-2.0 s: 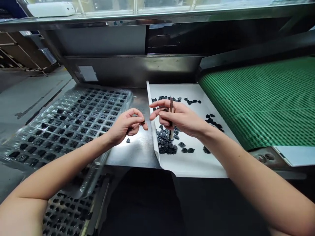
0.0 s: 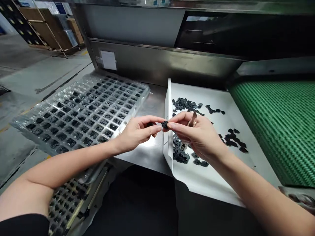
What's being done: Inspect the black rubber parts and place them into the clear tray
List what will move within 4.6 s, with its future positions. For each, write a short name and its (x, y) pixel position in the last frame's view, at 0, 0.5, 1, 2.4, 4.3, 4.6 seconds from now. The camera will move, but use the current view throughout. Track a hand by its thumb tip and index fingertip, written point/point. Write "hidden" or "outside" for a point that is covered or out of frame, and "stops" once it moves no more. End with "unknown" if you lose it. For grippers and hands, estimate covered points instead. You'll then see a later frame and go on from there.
metal tweezers: (190, 126) hidden hidden (169, 133) (167, 129) hidden
black rubber part: (165, 125) (160, 127) (149, 118) (155, 128) (155, 131) (141, 105)
left hand: (162, 127)/(166, 121) (161, 131)/(170, 119) (152, 120)/(155, 119) (156, 128)/(158, 132) (157, 131)/(160, 131) (141, 106)/(145, 104)

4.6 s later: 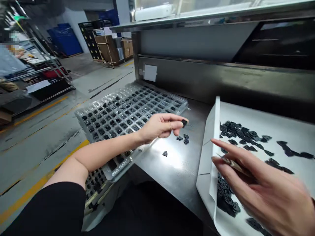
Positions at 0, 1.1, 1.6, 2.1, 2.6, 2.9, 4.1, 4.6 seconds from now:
metal tweezers: hidden hidden (263, 168) (260, 166) (239, 166) (236, 167) (227, 172) (224, 170)
black rubber part: hidden hidden (202, 144) (218, 157) (210, 166) (205, 158) (199, 154) (198, 154)
left hand: (186, 124)/(189, 122) (126, 83)/(125, 87) (223, 126)/(230, 143) (242, 134)/(244, 149) (215, 168)/(218, 158) (208, 159)/(212, 157) (200, 157)/(201, 149) (198, 158)/(201, 149)

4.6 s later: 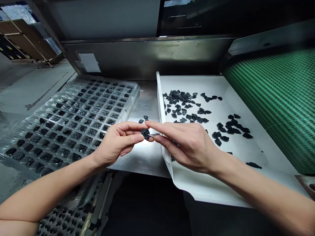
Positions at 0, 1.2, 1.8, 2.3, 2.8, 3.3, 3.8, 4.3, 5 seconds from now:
metal tweezers: (165, 137) (165, 134) (167, 132) (164, 137) (165, 134) (184, 130) (187, 124) (179, 124) (175, 129)
black rubber part: (146, 133) (145, 134) (129, 116) (59, 100) hidden hidden hidden hidden hidden
black rubber part: hidden hidden hidden hidden hidden (153, 117) (163, 122) (159, 130) (154, 131)
left hand: (145, 136)/(147, 127) (145, 135)/(149, 127) (130, 114)/(135, 111) (61, 90)/(59, 91) (55, 71)/(65, 81) (147, 69)/(171, 91) (165, 99)/(177, 113) (159, 139)/(161, 124) (155, 135)/(159, 125)
right hand: (158, 137)/(149, 123) (157, 134)/(150, 120) (159, 134)/(152, 117) (158, 139)/(147, 126) (159, 135)/(148, 124) (166, 125)/(160, 117) (168, 121)/(161, 122) (162, 126)/(170, 139) (156, 131)/(159, 133)

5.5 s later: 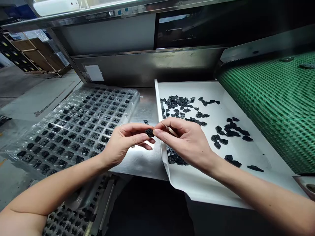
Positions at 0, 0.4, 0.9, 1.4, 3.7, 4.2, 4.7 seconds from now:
metal tweezers: (171, 130) (168, 134) (165, 139) (167, 139) (184, 124) outside hidden
left hand: (150, 136)/(152, 128) (144, 131)/(145, 125) (145, 133)/(146, 129) (144, 135)/(147, 132) (94, 91)/(93, 90) (171, 136)/(178, 132) (212, 162)/(242, 159)
right hand: (154, 130)/(155, 134) (160, 131)/(151, 120) (156, 137)/(146, 125) (157, 136)/(147, 128) (171, 121)/(163, 110) unknown

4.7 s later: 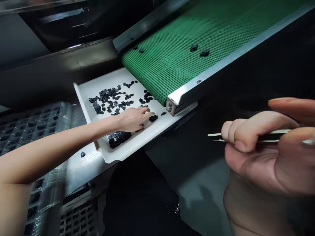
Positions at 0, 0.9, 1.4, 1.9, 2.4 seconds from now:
metal tweezers: (256, 137) outside (194, 27) (150, 38) (130, 43)
handful of black rubber parts: (153, 118) (139, 122) (130, 125) (122, 118) (58, 138)
left hand: (143, 126)/(154, 114) (131, 131)/(137, 134) (138, 122)/(139, 121) (130, 113)/(130, 115) (59, 113)/(77, 118)
right hand: (298, 127)/(251, 101) outside/(295, 33) (182, 32)/(177, 39) (130, 53)/(132, 46) (130, 53)/(134, 48)

